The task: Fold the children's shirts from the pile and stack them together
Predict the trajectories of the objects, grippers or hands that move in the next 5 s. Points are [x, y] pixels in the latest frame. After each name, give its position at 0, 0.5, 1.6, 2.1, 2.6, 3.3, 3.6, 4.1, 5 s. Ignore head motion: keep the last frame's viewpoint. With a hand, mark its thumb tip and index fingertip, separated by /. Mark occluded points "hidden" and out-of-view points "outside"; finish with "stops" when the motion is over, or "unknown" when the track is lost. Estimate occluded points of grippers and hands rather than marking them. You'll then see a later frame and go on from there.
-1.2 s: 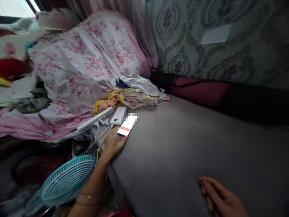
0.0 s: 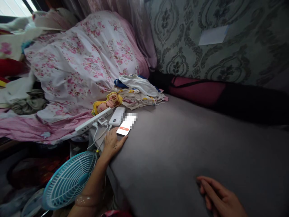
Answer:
white children's shirt with bear print: [138, 84] [138, 84] [138, 84] [138, 84] [153, 93] [194, 117] [234, 149] [248, 168] [234, 175]
left hand: [125, 136]/[119, 128] [125, 136]/[119, 128] [122, 109]/[118, 106] [125, 78]/[120, 78] unknown

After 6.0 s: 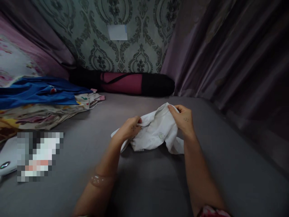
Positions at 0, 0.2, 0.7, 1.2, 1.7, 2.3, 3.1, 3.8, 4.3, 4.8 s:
white children's shirt with bear print: [153, 130] [149, 130] [148, 130] [141, 121] [144, 106] [144, 110] [147, 103] [148, 109] [149, 118] [142, 187]
left hand: [138, 127]/[141, 125] [130, 119]/[135, 118] [135, 112]/[135, 113] [115, 93]/[118, 94] [101, 72]/[108, 69] [123, 86]/[123, 86] [117, 71]/[119, 72] [116, 74]/[120, 72] [93, 88]/[100, 86] unknown
right hand: [169, 106]/[169, 110] [169, 107]/[169, 111] [166, 109]/[166, 115] [173, 102]/[168, 104] [188, 85]/[179, 84] [180, 92]/[173, 88] [187, 82]/[181, 82] [180, 81]/[177, 82] [180, 103]/[173, 96] unknown

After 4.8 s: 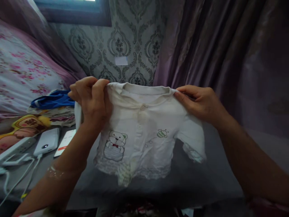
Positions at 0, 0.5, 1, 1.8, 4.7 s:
white children's shirt with bear print: [141, 133] [139, 147] [139, 135] [140, 127] [139, 123]
left hand: [106, 91]/[108, 83] [129, 119]/[128, 121] [130, 114]/[129, 116] [134, 110]/[132, 111] [154, 117]/[153, 114]
right hand: [175, 95]/[170, 97] [152, 122]/[153, 124] [150, 116]/[151, 117] [147, 111]/[148, 111] unknown

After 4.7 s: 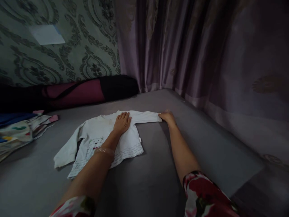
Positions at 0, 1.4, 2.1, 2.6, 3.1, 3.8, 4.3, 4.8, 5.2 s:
white children's shirt with bear print: [108, 137] [109, 139] [109, 139] [111, 139] [104, 142] [113, 138] [111, 138] [110, 138] [109, 138]
left hand: [130, 118]/[129, 113] [134, 117]/[132, 112] [131, 121]/[130, 114] [79, 147]/[79, 141] [69, 161]/[73, 155] [35, 148]/[35, 148] unknown

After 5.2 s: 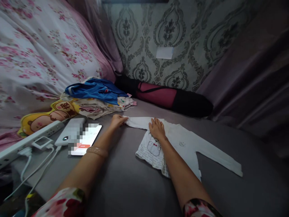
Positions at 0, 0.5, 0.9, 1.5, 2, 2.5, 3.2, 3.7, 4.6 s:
left hand: [128, 118]/[125, 121] [122, 117]/[123, 117] [120, 119]/[120, 117] [140, 125]/[141, 120] [137, 125]/[136, 120] [143, 148]/[137, 145] [141, 150]/[138, 142] [143, 154]/[143, 146] [163, 170]/[163, 171]
right hand: [150, 124]/[152, 119] [151, 122]/[154, 118] [148, 124]/[151, 119] [148, 124]/[150, 119] [162, 124]/[161, 119] [196, 169]/[197, 176] [199, 178]/[198, 174] [192, 178]/[189, 174] [167, 180]/[168, 173]

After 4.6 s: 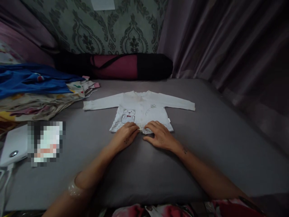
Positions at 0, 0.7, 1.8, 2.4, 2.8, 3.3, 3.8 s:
left hand: [139, 130]/[141, 131] [139, 132]/[141, 132] [143, 136]/[148, 127] [143, 137]/[148, 128] [127, 125]/[125, 116] [129, 127]/[123, 120] [115, 124]/[117, 123]
right hand: [145, 135]/[145, 130] [146, 130]/[142, 128] [145, 112]/[145, 105] [146, 96]/[148, 92] [127, 106]/[128, 100] [124, 98]/[127, 93] [127, 98]/[127, 93]

